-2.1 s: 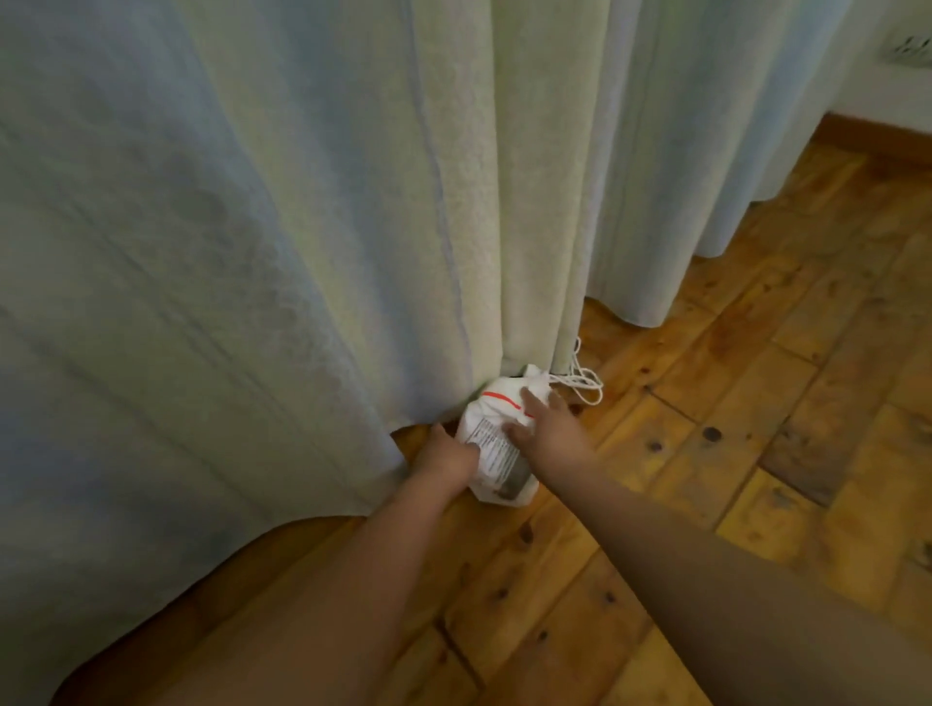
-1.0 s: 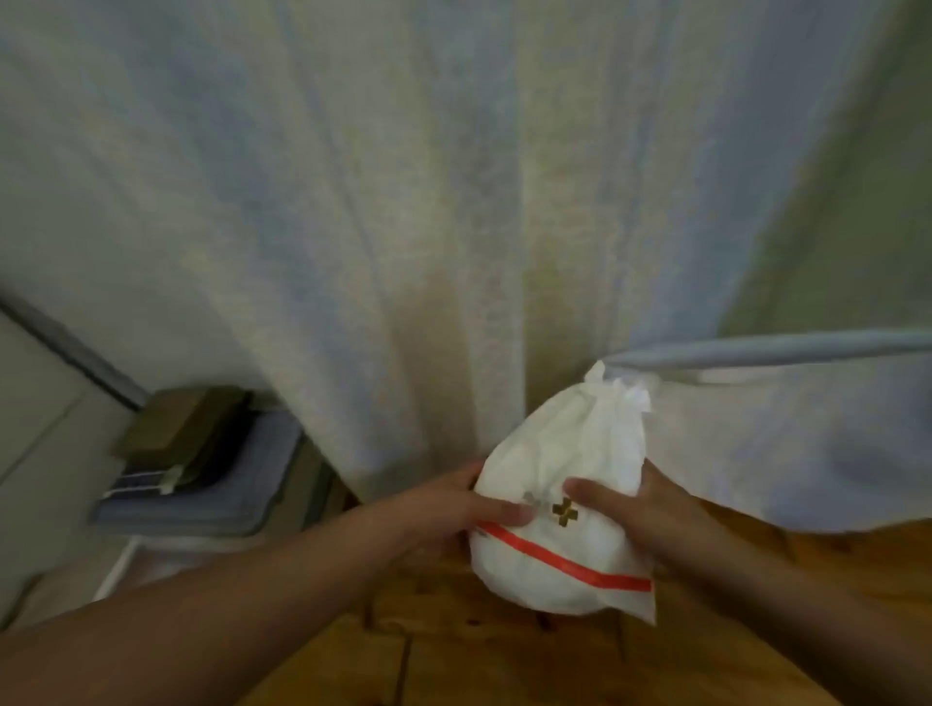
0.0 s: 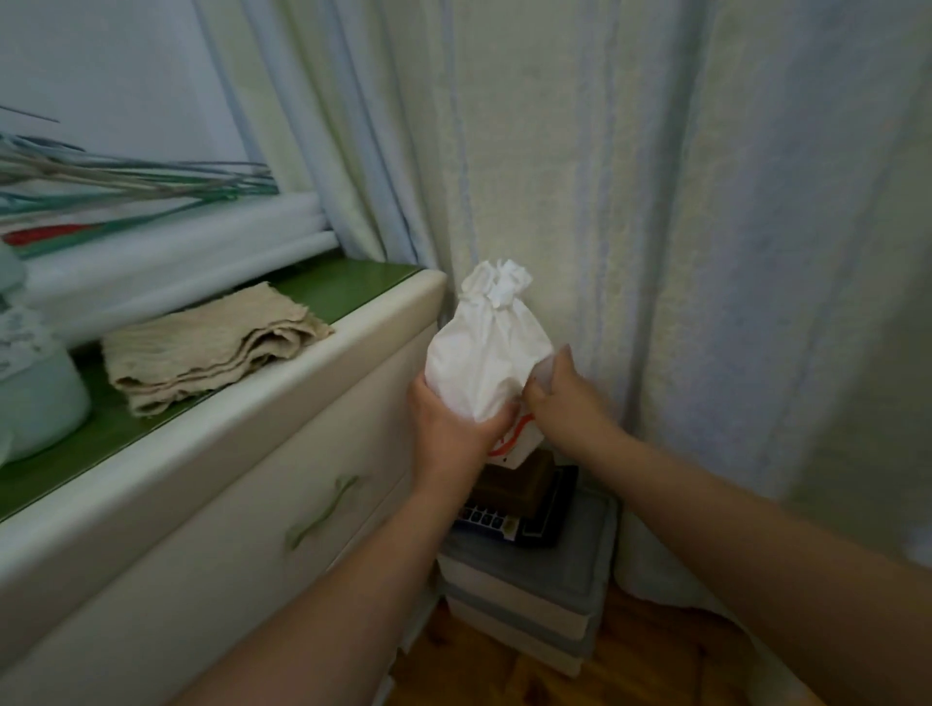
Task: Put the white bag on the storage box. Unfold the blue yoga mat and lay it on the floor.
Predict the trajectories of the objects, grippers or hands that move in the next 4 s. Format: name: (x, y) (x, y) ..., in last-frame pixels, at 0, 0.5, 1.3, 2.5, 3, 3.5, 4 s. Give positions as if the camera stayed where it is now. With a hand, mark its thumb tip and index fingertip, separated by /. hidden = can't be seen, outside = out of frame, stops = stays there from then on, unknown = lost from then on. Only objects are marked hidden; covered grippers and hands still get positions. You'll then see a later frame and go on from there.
white drawstring bag with red stripe: (489, 362) (459, 386) outside stops
left hand: (526, 397)/(443, 368) (499, 409)/(444, 394) (505, 95)/(424, 105) unknown
right hand: (526, 373)/(565, 339) (485, 404)/(511, 378) (553, 76)/(578, 111) unknown

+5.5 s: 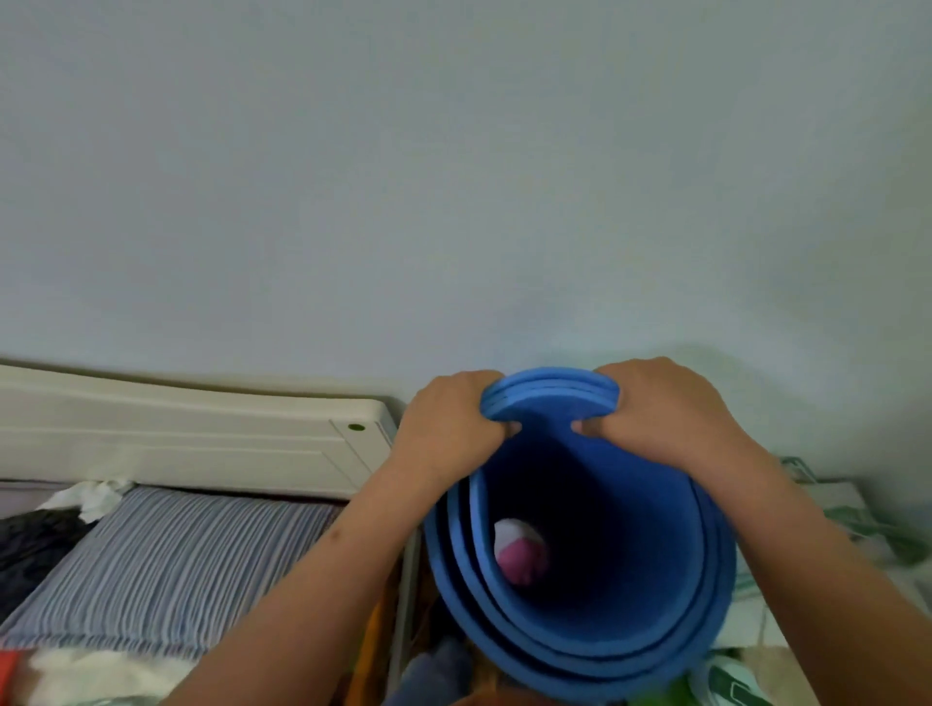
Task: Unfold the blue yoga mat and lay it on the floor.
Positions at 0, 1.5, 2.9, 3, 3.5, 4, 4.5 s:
blue yoga mat: (580, 539) outside outside outside outside outside outside

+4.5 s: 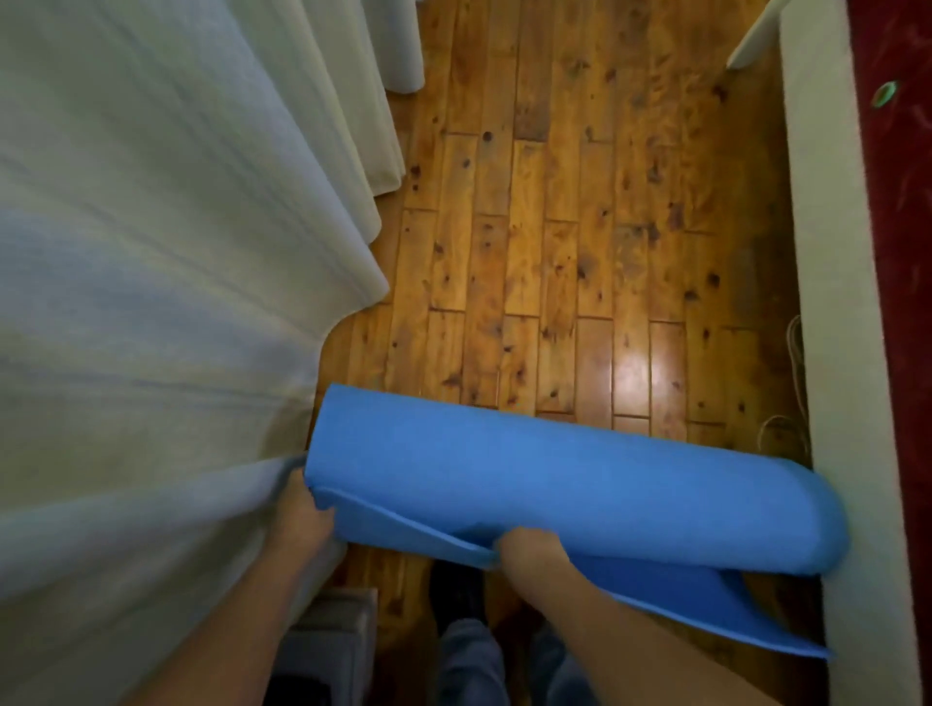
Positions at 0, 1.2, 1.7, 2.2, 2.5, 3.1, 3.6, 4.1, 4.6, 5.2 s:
blue yoga mat: (568, 495) hidden hidden (569, 417) (569, 417) (569, 417) (569, 417) (567, 251) (575, 152) (580, 18)

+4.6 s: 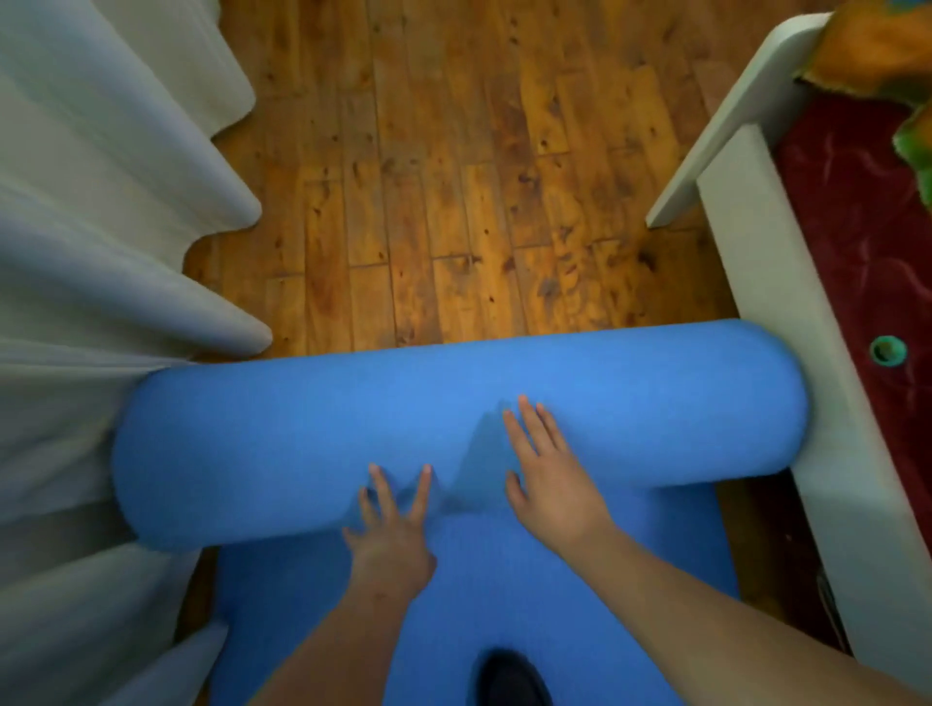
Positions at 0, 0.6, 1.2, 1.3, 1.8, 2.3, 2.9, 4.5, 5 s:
blue yoga mat: (466, 473) (437, 273) (435, 102) (437, 28) hidden hidden hidden (430, 227) (391, 175)
left hand: (437, 549)/(425, 462) (410, 343)/(442, 295) (390, 81)/(382, 35) outside outside unknown
right hand: (512, 476)/(509, 413) (480, 235)/(503, 189) (491, 50)/outside outside outside unknown

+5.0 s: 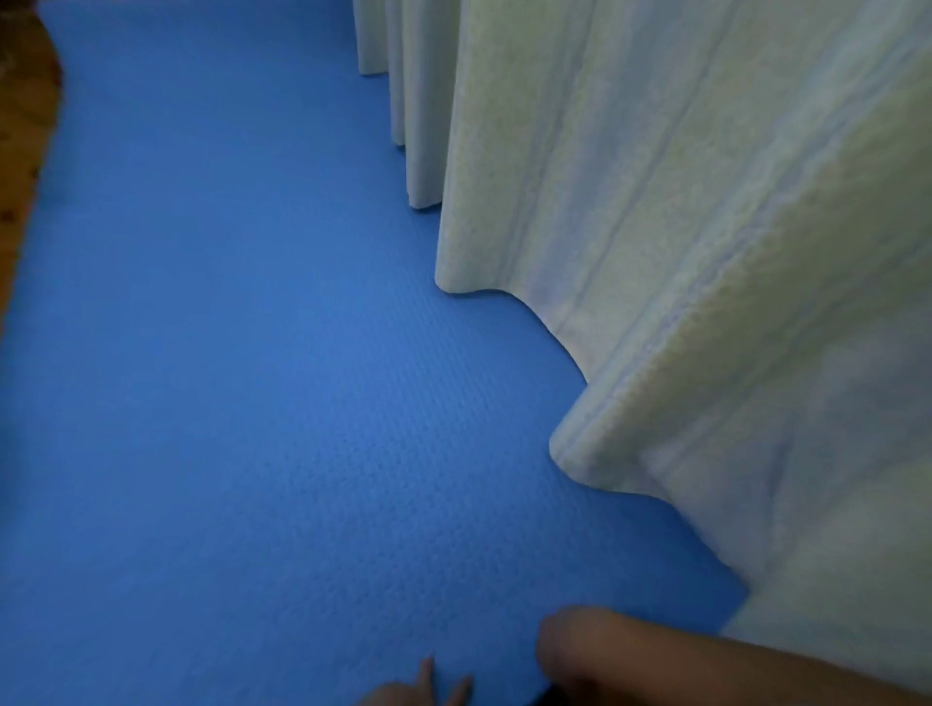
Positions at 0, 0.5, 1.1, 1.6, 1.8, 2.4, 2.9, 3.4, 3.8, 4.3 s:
blue yoga mat: (262, 349) (273, 367) (293, 338) (305, 331) (312, 337) (292, 350) (275, 218) stops
right hand: (556, 653)/(559, 638) (534, 508)/(556, 470) (543, 424)/(591, 393) (605, 421)/(617, 425) (616, 452)/(612, 448) (474, 459)/(484, 419) (428, 394)/(470, 341) (415, 322)/(444, 276) unknown

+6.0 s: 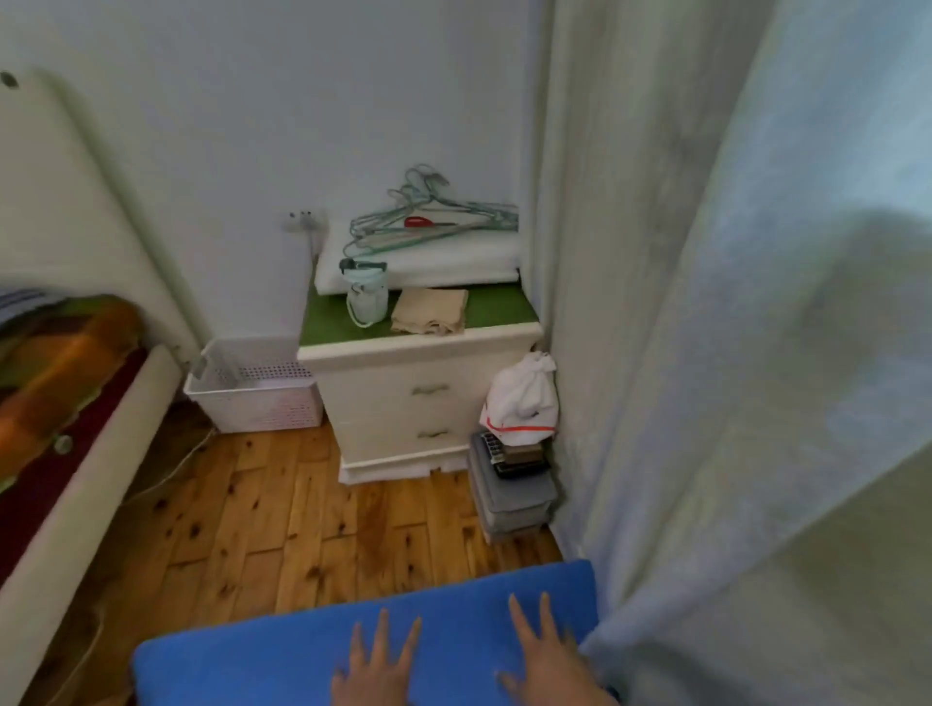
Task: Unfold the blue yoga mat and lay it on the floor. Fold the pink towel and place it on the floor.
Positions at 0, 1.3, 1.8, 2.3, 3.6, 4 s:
left hand: (421, 656)/(396, 579) (475, 650)/(462, 573) (409, 608)/(404, 541) (114, 39)/outside (100, 113)/(100, 83) (183, 265)/(183, 241)
right hand: (493, 665)/(509, 585) (506, 620)/(519, 563) (466, 602)/(475, 550) (243, 39)/(359, 19) (185, 127)/(213, 119) (224, 271)/(250, 265)

